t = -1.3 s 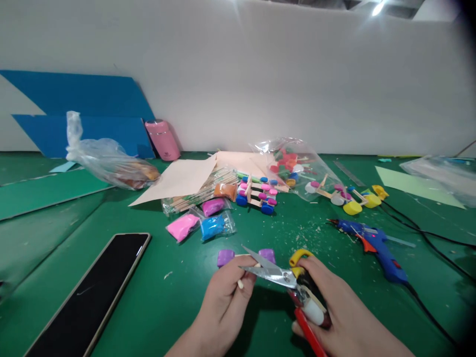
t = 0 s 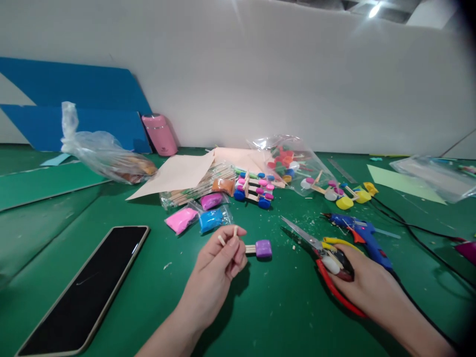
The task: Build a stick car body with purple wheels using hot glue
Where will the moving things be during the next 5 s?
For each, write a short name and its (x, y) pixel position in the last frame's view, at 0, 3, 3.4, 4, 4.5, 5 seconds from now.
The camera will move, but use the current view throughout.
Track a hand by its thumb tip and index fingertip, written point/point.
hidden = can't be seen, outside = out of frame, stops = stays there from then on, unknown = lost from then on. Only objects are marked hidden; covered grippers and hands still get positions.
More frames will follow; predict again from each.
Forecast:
short wooden stick piece: (222, 241) (249, 280) stops
short wooden stick piece: (235, 232) (231, 259) stops
wrapped pair of chopsticks: hidden hidden hidden hidden (244, 202) (257, 258)
clear plastic chopstick wrapper: hidden hidden hidden hidden (250, 200) (262, 255)
wooden chopstick: hidden hidden hidden hidden (251, 198) (262, 250)
wooden chopstick: hidden hidden hidden hidden (253, 202) (265, 252)
pale pink paper sheet: (176, 174) (163, 173) (165, 172) (157, 174) (173, 174) (173, 174)
left hand: (238, 236)/(245, 236) (219, 169)/(219, 171) (219, 168)/(219, 160) (210, 168)/(209, 169) (230, 229)/(238, 224) (251, 263)/(249, 290)
right hand: (326, 264)/(329, 252) (265, 298)/(260, 297) (269, 295)/(260, 298) (268, 294)/(263, 297) (276, 273)/(265, 242) (280, 226)/(270, 228)

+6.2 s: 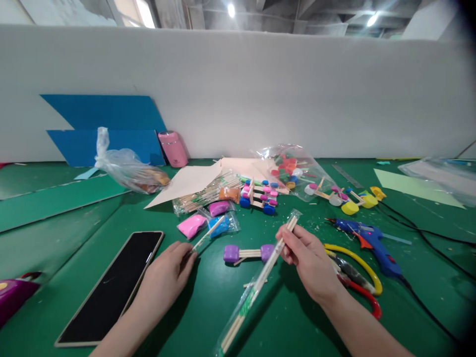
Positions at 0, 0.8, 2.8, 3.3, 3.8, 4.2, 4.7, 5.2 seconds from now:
short wooden stick piece: (249, 285) (249, 285) (249, 285) (263, 279) (242, 254) (225, 234) (230, 235) (227, 232)
short wooden stick piece: (239, 262) (239, 262) (239, 262) (239, 262) (239, 262) (239, 262) (238, 261) (241, 284)
wrapped pair of chopsticks: (205, 236) (178, 257) stops
clear plastic chopstick wrapper: (257, 286) (269, 249) (347, 352) hidden hidden hidden hidden hidden
wooden chopstick: (257, 283) (269, 250) hidden hidden (356, 262) (295, 248) (253, 278) (257, 288)
wooden chopstick: (260, 285) (271, 251) hidden hidden (365, 266) (299, 250) (254, 280) (258, 291)
left hand: (196, 254)/(195, 257) (262, 263)/(263, 285) (241, 257)/(246, 267) (253, 284)/(256, 292) (246, 261)/(248, 266) (227, 238)/(228, 242) stops

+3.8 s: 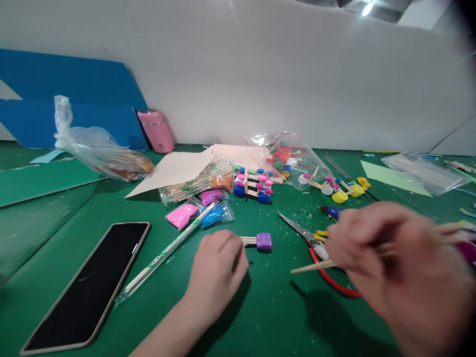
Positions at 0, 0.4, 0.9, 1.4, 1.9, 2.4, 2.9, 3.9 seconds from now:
short wooden stick piece: (238, 244) (221, 224) (226, 225) (222, 222) (250, 258) (244, 253) (238, 248) (238, 248)
short wooden stick piece: (235, 250) (235, 250) (233, 251) (236, 273) (249, 273) stops
wooden chopstick: (379, 251) (297, 237) (249, 267) (253, 277) (312, 215) (275, 262) (262, 261) (192, 265)
wooden chopstick: (383, 254) (299, 238) (250, 269) (254, 279) (315, 216) (281, 255) (275, 255) (312, 235)
left hand: (242, 250)/(245, 255) (223, 228)/(223, 232) (226, 229)/(227, 233) (224, 227)/(225, 230) (245, 260)/(246, 271) (249, 274)/(246, 284) (263, 266)/(260, 282) (249, 281)/(253, 272)
right hand: (379, 235)/(342, 252) (273, 239)/(264, 248) (247, 255)/(243, 254) (246, 269)/(247, 275) (303, 200)/(289, 209) (271, 224)/(263, 242) (265, 226)/(256, 242) (319, 206)/(302, 218)

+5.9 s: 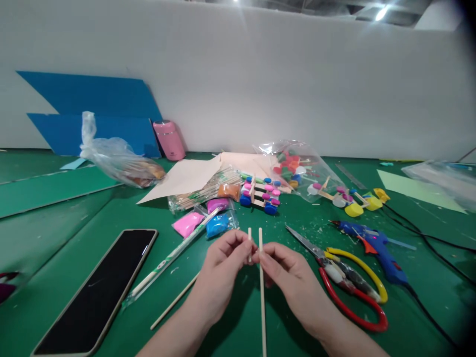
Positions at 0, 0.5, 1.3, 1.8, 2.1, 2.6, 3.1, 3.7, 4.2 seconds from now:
short wooden stick piece: (250, 244) (255, 243) (264, 246) stops
wooden chopstick: (263, 293) (252, 284) (250, 287) stops
left hand: (254, 241)/(254, 249) (257, 244)/(257, 253) (268, 251)/(264, 263) (266, 249)/(262, 262) (266, 250)/(262, 264) (265, 248)/(260, 262) (266, 248)/(262, 263) (268, 254)/(261, 266) (269, 253)/(261, 265)
right hand: (259, 255)/(254, 267) (256, 257)/(252, 274) (265, 249)/(259, 255) (264, 249)/(256, 250) (264, 249)/(256, 248) (263, 250)/(257, 255) (263, 250)/(259, 254) (265, 244)/(260, 250) (264, 246)/(259, 249)

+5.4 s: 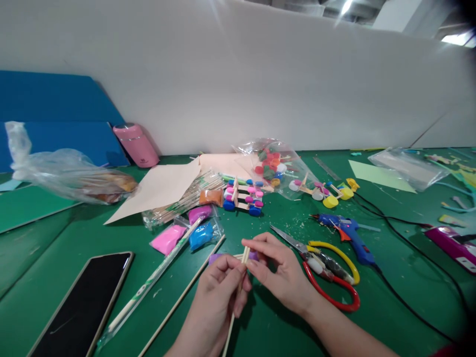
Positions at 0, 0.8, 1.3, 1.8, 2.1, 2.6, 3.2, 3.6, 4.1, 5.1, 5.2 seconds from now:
scissors with red and yellow handles: (313, 262) (313, 262) (313, 262) (313, 262) (313, 262) (313, 262) (313, 262) (313, 262) (313, 262) (320, 264) (322, 270)
short wooden stick piece: (245, 256) (241, 257) (244, 260) (255, 269) (258, 265) (258, 265) (258, 264) (258, 265) (250, 303) (232, 320) (232, 320)
wooden chopstick: (235, 307) (234, 310) (236, 311) (240, 319) (242, 318) (242, 317) (241, 319) (240, 313) (209, 285) (221, 272) (221, 272)
left hand: (248, 260)/(244, 275) (247, 260)/(244, 275) (250, 262)/(247, 276) (252, 264)/(251, 278) (256, 270)/(253, 279) (257, 269)/(254, 280) (258, 270)/(254, 283) (259, 272)/(255, 286) (223, 249)/(221, 257) (226, 258)/(230, 258) (228, 259)/(230, 267)
right hand: (250, 265)/(239, 245) (255, 253)/(246, 241) (249, 254)/(250, 262) (256, 246)/(264, 261) (258, 243)/(268, 258) (259, 243)/(267, 258) (259, 244)/(266, 259) (259, 244)/(266, 258) (250, 273)/(256, 284) (337, 281)/(325, 258) (335, 290)/(322, 264)

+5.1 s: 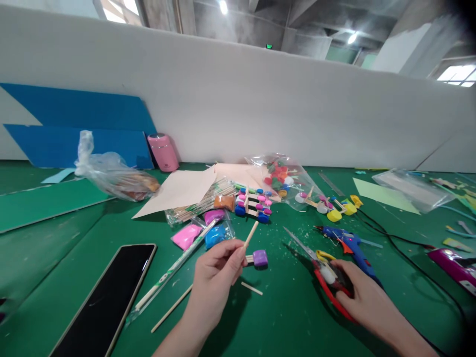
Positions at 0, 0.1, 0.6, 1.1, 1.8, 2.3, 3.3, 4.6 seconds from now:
scissors with red and yellow handles: (324, 270) (325, 274) (305, 297) (295, 293) (299, 300) (301, 304) (300, 302) (296, 295)
wooden chopstick: (239, 260) (240, 260) (245, 261) (253, 266) (251, 273) (254, 278) (253, 279) (250, 269)
left hand: (244, 249)/(247, 250) (246, 250)/(247, 257) (251, 262)/(256, 265) (253, 269)/(261, 270) (257, 273)/(266, 279) (262, 278)/(264, 288) (264, 274)/(260, 285) (258, 267)/(255, 278)
right hand: (339, 288)/(328, 266) (337, 294)/(325, 270) (307, 333)/(302, 276) (296, 327)/(292, 272) (299, 315)/(299, 305) (298, 317)/(294, 304) (294, 317)/(294, 309) (290, 307)/(293, 302)

